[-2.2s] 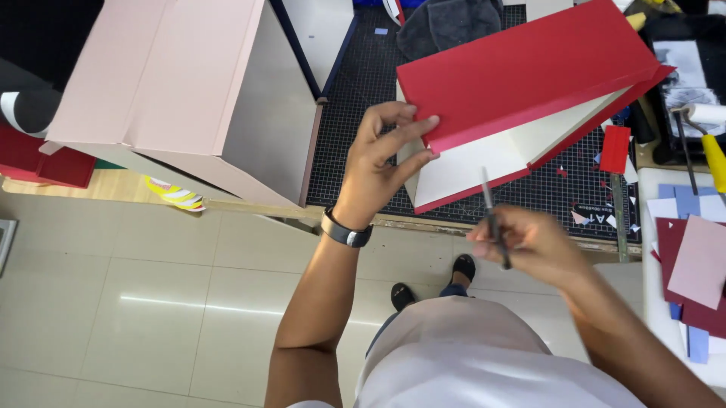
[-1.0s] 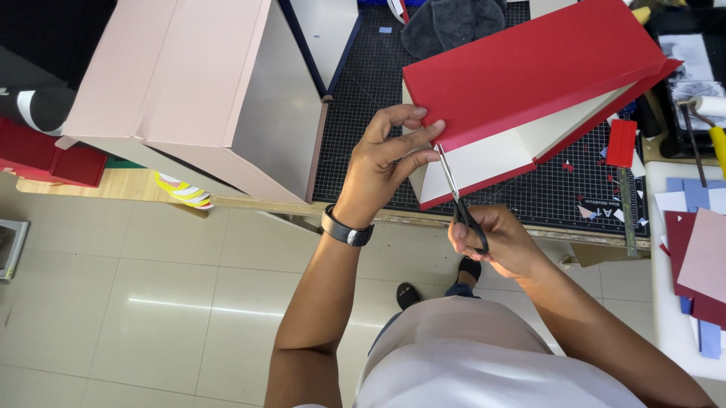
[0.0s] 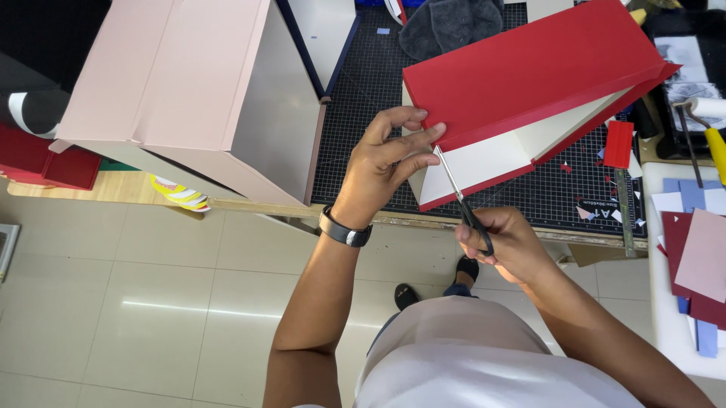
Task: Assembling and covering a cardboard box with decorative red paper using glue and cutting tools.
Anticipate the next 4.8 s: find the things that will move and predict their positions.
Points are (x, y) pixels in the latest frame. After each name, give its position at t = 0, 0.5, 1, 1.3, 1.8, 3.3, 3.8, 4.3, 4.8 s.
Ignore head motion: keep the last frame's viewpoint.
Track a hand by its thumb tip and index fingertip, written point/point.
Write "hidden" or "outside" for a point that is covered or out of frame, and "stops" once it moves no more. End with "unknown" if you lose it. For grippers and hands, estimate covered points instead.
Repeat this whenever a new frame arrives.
red-covered cardboard box: (522, 102) (523, 102) (525, 95) (530, 93) (534, 80) (480, 103) (487, 100) (487, 108) (487, 108)
small black-handled scissors: (465, 206) (523, 134) (524, 118) (528, 119) (647, 97) (599, 150) stops
glue roller with yellow handle: (710, 135) (710, 135) (710, 135) (710, 135) (710, 135) (710, 135) (710, 135) (712, 127) (709, 90)
left hand: (440, 157)/(440, 125) (432, 148)/(440, 133) (419, 143)/(424, 127) (474, 138)/(462, 106) (469, 134)/(429, 89) (574, 118)/(586, 74) (585, 102)/(588, 80) (675, 157)/(692, 152) (682, 158)/(668, 160)
right hand: (451, 226)/(465, 251) (491, 178)/(498, 128) (492, 161)/(495, 104) (497, 162)/(504, 132) (588, 122)/(590, 75) (566, 124)/(565, 124) (678, 133)/(685, 134) (722, 138)/outside (725, 96)/outside

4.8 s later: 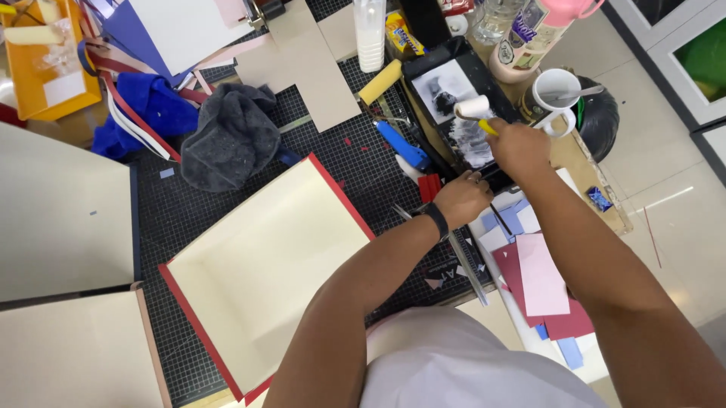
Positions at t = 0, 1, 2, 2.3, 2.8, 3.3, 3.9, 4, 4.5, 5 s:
glue roller with yellow handle: (483, 122) (439, 191) (344, 210) (335, 200) (315, 174) (313, 166) (388, 257) (380, 243) (392, 252) (414, 272)
left hand: (489, 196)/(482, 198) (344, 149)/(350, 132) (263, 128)/(307, 132) (268, 123)/(302, 130) (268, 119)/(302, 127) (264, 118)/(299, 127) (248, 124)/(294, 128) (251, 124)/(296, 127) (256, 123)/(299, 127) (259, 122)/(298, 126)
right hand: (492, 139)/(491, 124) (458, 224)/(451, 192) (359, 238)/(347, 215) (340, 221)/(333, 199) (327, 200)/(319, 177) (323, 186)/(317, 164) (402, 284)/(391, 254) (396, 273)/(385, 246) (412, 286)/(403, 259) (442, 301)/(423, 274)

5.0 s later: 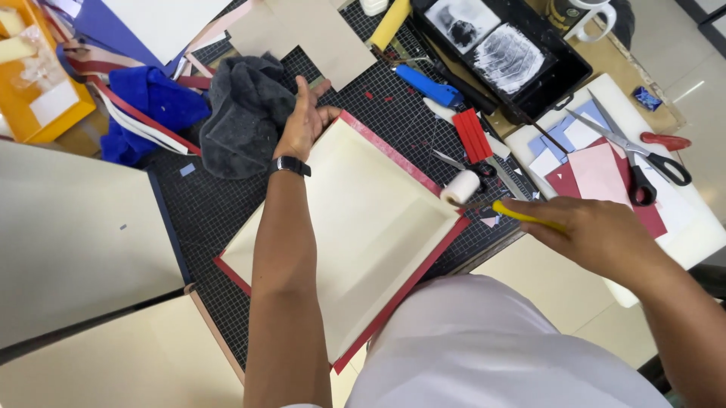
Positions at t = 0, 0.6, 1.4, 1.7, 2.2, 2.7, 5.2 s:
red-covered cardboard box: (343, 236) (342, 235) (342, 233) (341, 234) (345, 233) (324, 242) (302, 265)
glue roller with yellow handle: (495, 204) (516, 202) (513, 209) (567, 98) (546, 76) stops
left hand: (299, 76)/(329, 80) (298, 75)/(328, 80) (296, 74)/(326, 79) (280, 75)/(313, 67) (367, 348)/(374, 296) (313, 353)/(305, 308) (397, 323)/(381, 287)
right hand: (534, 226)/(506, 204) (558, 229)/(530, 204) (557, 229)/(526, 207) (584, 125)/(581, 98) (540, 90)/(544, 65) (376, 106)/(370, 99) unknown

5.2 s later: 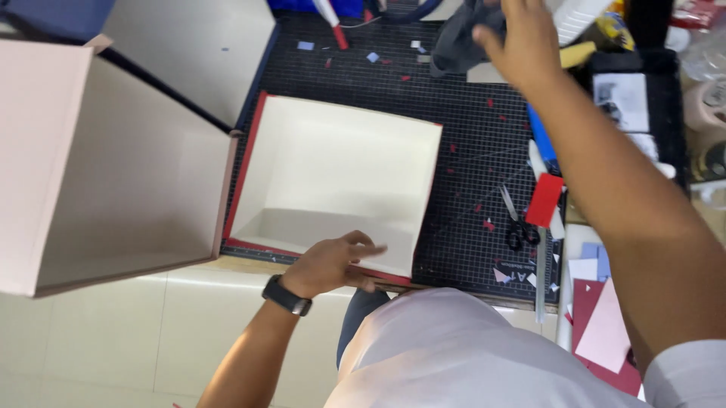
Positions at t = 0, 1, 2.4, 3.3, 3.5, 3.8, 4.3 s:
red-covered cardboard box: (335, 187) (344, 191) (346, 186) (391, 147) (389, 151) stops
red plastic squeegee: (543, 199) (469, 176) (437, 197) (531, 183) stops
left hand: (376, 286)/(383, 252) (450, 204)/(417, 153) (440, 178)/(420, 157) (410, 249)/(434, 213) (433, 243)/(436, 240) (448, 245)/(450, 243) (451, 243)/(447, 241)

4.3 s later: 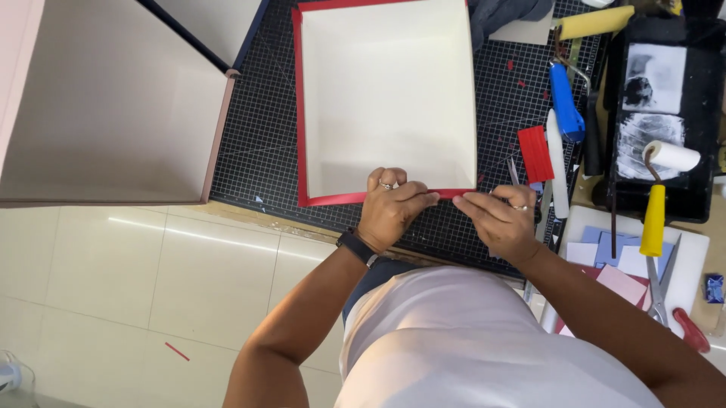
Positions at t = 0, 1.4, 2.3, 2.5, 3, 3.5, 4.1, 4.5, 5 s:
red-covered cardboard box: (386, 102) (379, 120) (371, 115) (364, 116) (363, 123) (365, 117) (375, 111) stops
left hand: (438, 200)/(435, 198) (369, 215)/(367, 204) (324, 210)/(321, 202) (325, 209)/(319, 197) (319, 207)/(311, 194) (320, 211)/(306, 202) (322, 217)/(314, 192) (326, 216)/(323, 194) (404, 212)/(399, 203)
right hand: (469, 199)/(460, 196) (409, 204)/(407, 204) (349, 202)/(349, 200) (331, 205)/(328, 202) (358, 215)/(348, 197) (458, 201)/(448, 196) (494, 188)/(505, 159) (546, 166)/(569, 156) (420, 207)/(416, 202)

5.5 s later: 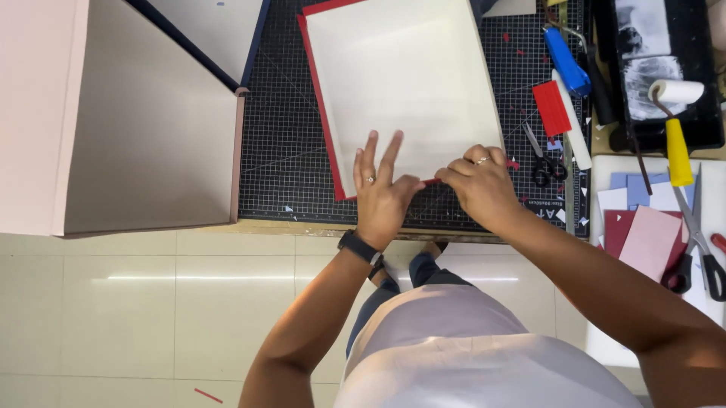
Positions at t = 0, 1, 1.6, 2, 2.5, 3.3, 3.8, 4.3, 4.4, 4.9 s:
red-covered cardboard box: (403, 88) (404, 94) (411, 79) (403, 77) (391, 108) (384, 111) (385, 109) (379, 96) (383, 96) (418, 147)
white bone folder: (572, 119) (572, 119) (572, 119) (567, 96) (548, 134) (520, 143) (511, 154) (501, 180) (482, 190) (434, 208)
left hand: (429, 180)/(419, 168) (367, 193)/(355, 188) (364, 191)/(350, 186) (362, 196)/(351, 191) (409, 186)/(410, 158) (402, 142)/(412, 120) (312, 49)/(309, 48) (336, 26)/(343, 28) (353, 55)/(367, 50) (420, 164)/(420, 86)
right hand: (446, 173)/(440, 172) (494, 165)/(486, 164) (514, 149)/(512, 119) (572, 127)/(589, 109) (561, 171)/(565, 143) (509, 183)/(530, 147) (517, 191)/(525, 165) (509, 220)/(517, 193) (491, 225)/(497, 200) (450, 234)/(449, 212)

